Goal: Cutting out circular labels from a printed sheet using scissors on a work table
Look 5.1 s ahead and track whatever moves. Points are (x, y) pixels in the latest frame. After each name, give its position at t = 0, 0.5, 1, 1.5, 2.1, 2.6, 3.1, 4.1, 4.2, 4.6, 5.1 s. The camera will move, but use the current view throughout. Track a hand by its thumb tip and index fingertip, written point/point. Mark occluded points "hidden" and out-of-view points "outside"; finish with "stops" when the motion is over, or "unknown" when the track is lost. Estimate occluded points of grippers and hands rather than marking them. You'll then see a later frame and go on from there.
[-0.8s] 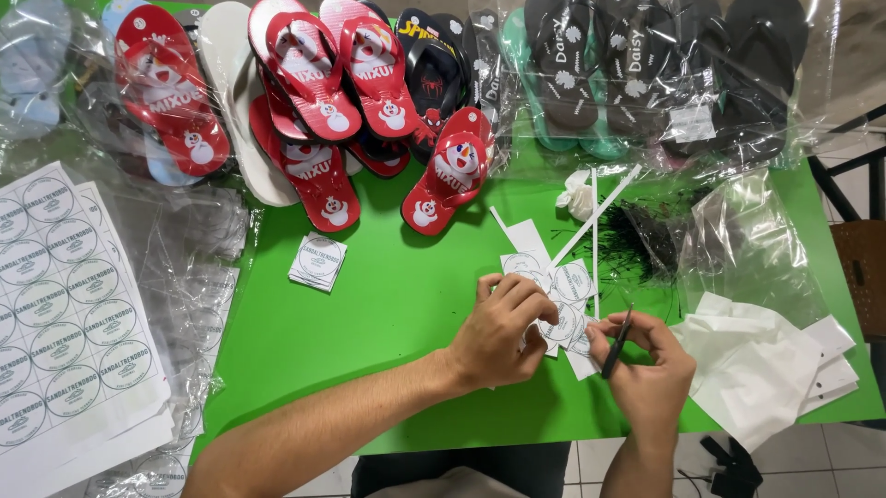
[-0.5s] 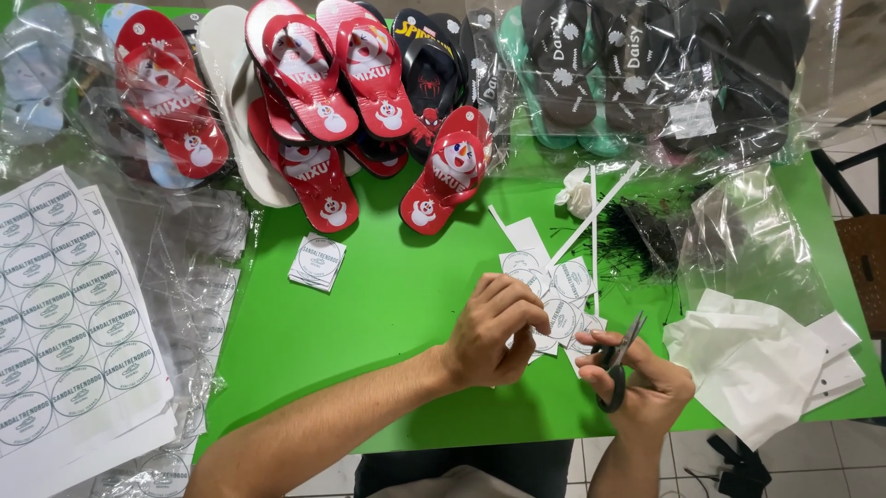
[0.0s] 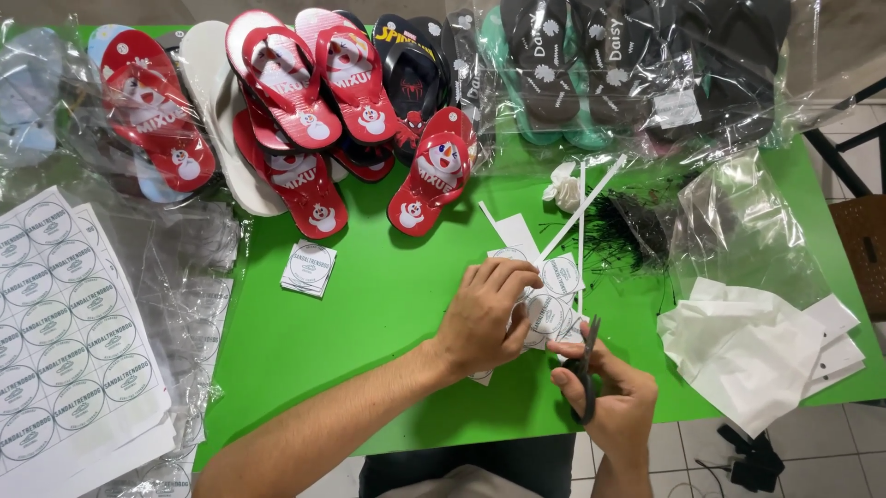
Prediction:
black scissors: (584, 367) (620, 356) (617, 342) (605, 340) (596, 351) (597, 356) (594, 346) (624, 340) stops
loose pile of cut printed labels: (540, 300) (533, 304) (511, 309) (498, 310) (501, 326) (493, 317) (486, 311) (467, 282) (462, 277) stops
white paper offcut strips: (556, 239) (556, 239) (556, 239) (556, 239) (556, 239) (556, 239) (556, 239) (547, 257) (545, 258) (552, 263) (551, 279)
left hand: (529, 307)/(538, 287) (541, 340)/(554, 316) (544, 344)/(541, 324) (541, 350)/(556, 319) (532, 320)/(549, 301) (537, 345)/(545, 328) (512, 345)/(537, 322) (483, 344)/(495, 326) (481, 339)/(490, 324) (489, 322)/(484, 309) (490, 323)/(487, 310)
right hand: (555, 373)/(562, 347) (580, 357)/(615, 340) (580, 333)/(616, 336) (581, 353)/(617, 333) (599, 378)/(605, 340) (602, 384)/(608, 348) (604, 365)/(606, 353) (539, 262)/(517, 244) (541, 261)/(526, 249) (524, 287)/(524, 288) (525, 313)/(539, 315)

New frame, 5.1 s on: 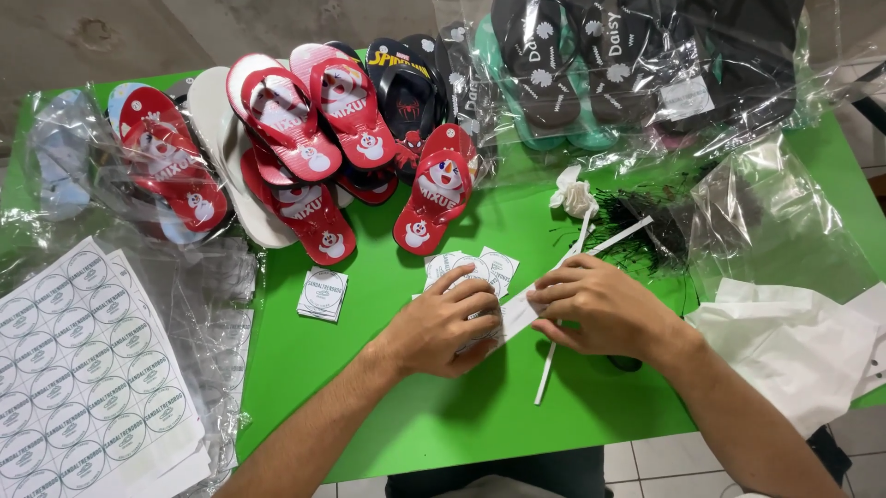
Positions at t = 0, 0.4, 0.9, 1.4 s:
white paper offcut strips: (556, 290) (560, 313) (565, 318) (567, 321)
left hand: (498, 339)/(494, 327) (497, 344)/(494, 319) (494, 324)/(496, 309) (479, 333)/(481, 319)
right hand: (533, 326)/(548, 327) (523, 327)/(535, 324) (514, 333)/(516, 323) (501, 337)/(512, 321)

